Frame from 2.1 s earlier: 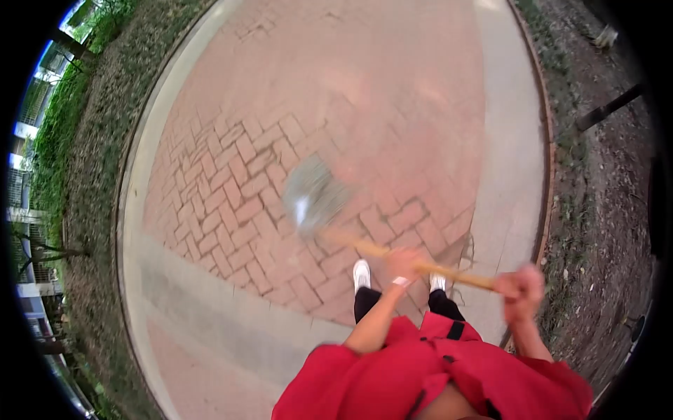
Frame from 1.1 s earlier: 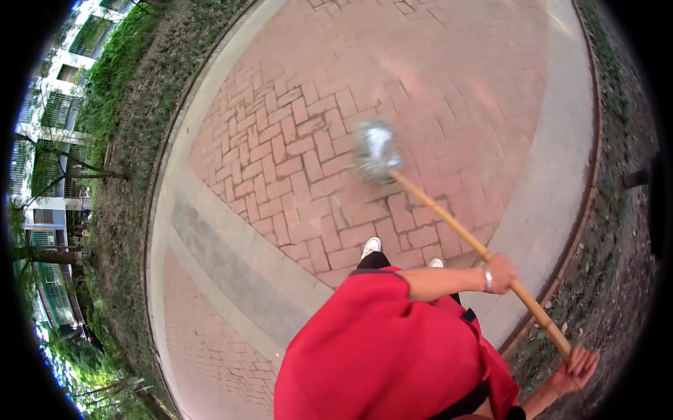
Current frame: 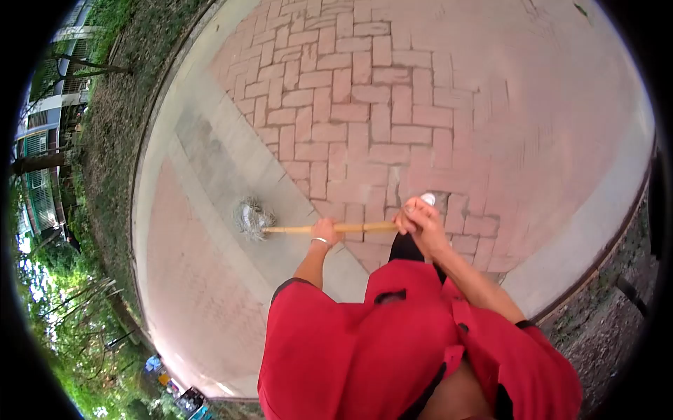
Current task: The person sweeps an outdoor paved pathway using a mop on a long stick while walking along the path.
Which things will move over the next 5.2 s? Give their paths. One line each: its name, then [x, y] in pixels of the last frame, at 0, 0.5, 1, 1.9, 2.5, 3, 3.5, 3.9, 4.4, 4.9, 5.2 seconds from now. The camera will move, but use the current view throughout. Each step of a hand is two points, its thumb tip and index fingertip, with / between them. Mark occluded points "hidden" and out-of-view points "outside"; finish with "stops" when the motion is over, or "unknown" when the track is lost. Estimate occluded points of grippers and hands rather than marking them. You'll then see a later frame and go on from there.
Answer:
grey mop with bamboo handle: [305, 230] [446, 238] [536, 191] [245, 163] [503, 43] outside [232, 44] [259, 8] outside [185, 27] [154, 68]
left hand: [344, 230]/[341, 226] [503, 277]/[502, 275] [531, 249]/[534, 247] [301, 169]/[299, 167] [547, 136]/[545, 133] [484, 47]/[482, 43] [276, 60]/[275, 60] [311, 25]/[312, 25] [354, 5]/[355, 5] [226, 30]/[223, 31] [192, 75]/[192, 77]
right hand: [413, 210]/[413, 220] [599, 360]/[589, 365] [565, 351]/[551, 357] [334, 85]/[334, 90] [649, 223]/[640, 237] outside/[543, 9] outside outside outside outside [186, 6]/[185, 8]

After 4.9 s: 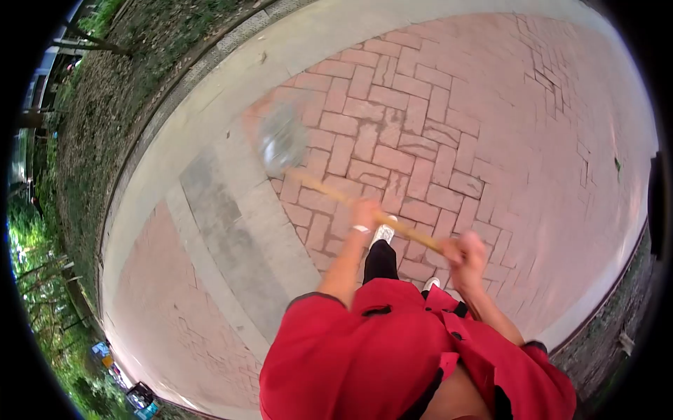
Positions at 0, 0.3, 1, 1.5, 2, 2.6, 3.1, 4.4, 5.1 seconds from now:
grey mop with bamboo handle: [336, 195] [284, 268] [589, 160] [619, 145] hidden hidden hidden outside outside
left hand: [386, 222]/[382, 221] [322, 262]/[319, 260] [561, 184]/[558, 182] [612, 188]/[609, 184] [613, 129]/[612, 125] [612, 108]/[610, 108] [612, 99]/[612, 102] [592, 85]/[592, 88] [551, 68]/[552, 72]
right hand: [483, 247]/[479, 265] [395, 223]/[398, 235] [638, 217]/[634, 220] [629, 228]/[623, 222] [642, 208]/[641, 208] [647, 196]/[648, 197] [639, 129]/[640, 130] outside outside

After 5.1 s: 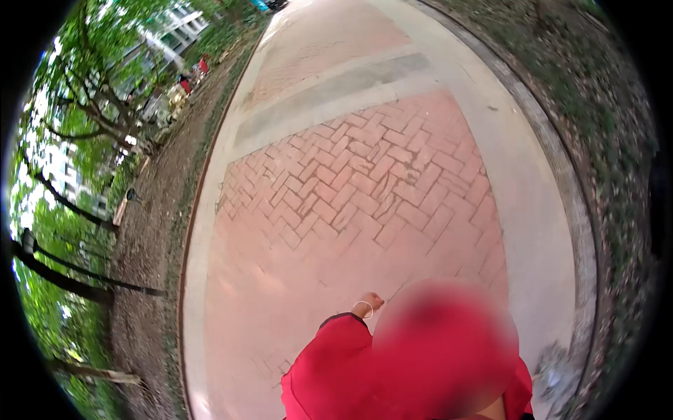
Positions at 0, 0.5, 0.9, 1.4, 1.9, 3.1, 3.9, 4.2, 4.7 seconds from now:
grey mop with bamboo handle: [547, 376] [545, 232] [517, 97] [510, 58] [526, 113] [501, 40] [517, 66] [496, 42] [525, 89]
left hand: [384, 299]/[381, 302] [436, 207]/[434, 208] [430, 154]/[428, 158] [510, 85]/[518, 77] [504, 152]/[502, 149] [500, 68]/[501, 68] [507, 91]/[509, 89] [490, 68]/[491, 70] [506, 99]/[507, 102]
right hand: [523, 369]/[523, 374] [550, 229]/[551, 231] [496, 102]/[499, 101] [518, 80]/[516, 83] [496, 91]/[505, 113] [523, 57]/[516, 57] [524, 46]/[515, 46] [519, 59]/[513, 58] [500, 38]/[486, 37]

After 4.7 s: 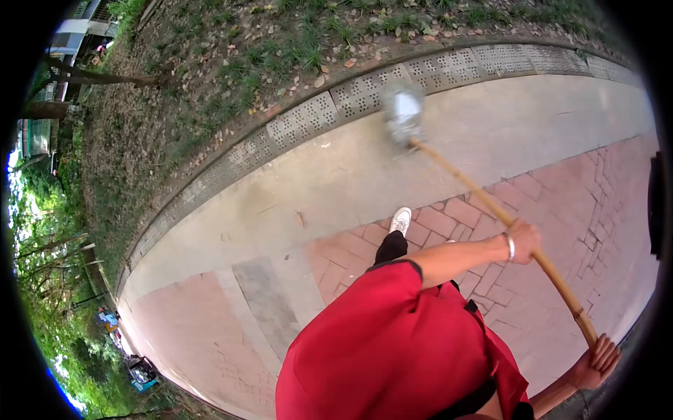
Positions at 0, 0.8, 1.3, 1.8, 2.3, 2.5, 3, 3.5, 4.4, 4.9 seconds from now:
grey mop with bamboo handle: [478, 193] [273, 242] [452, 269] [393, 312] [247, 335] [275, 355] [325, 334] [402, 389] [279, 362] [253, 355]
left hand: [522, 253]/[524, 249] [316, 243]/[316, 240] [497, 313]/[498, 310] [432, 331]/[428, 326] [287, 323]/[286, 320] [321, 336]/[318, 334] [335, 310]/[330, 309] [418, 378]/[421, 375] [311, 358]/[311, 356] [296, 356]/[297, 354]
right hand: [617, 347]/[603, 363] [392, 223]/[396, 240] [559, 415]/outside outside [312, 334]/[320, 344] [362, 392]/[367, 397] [340, 351]/[340, 361] outside [336, 397]/[335, 401] outside

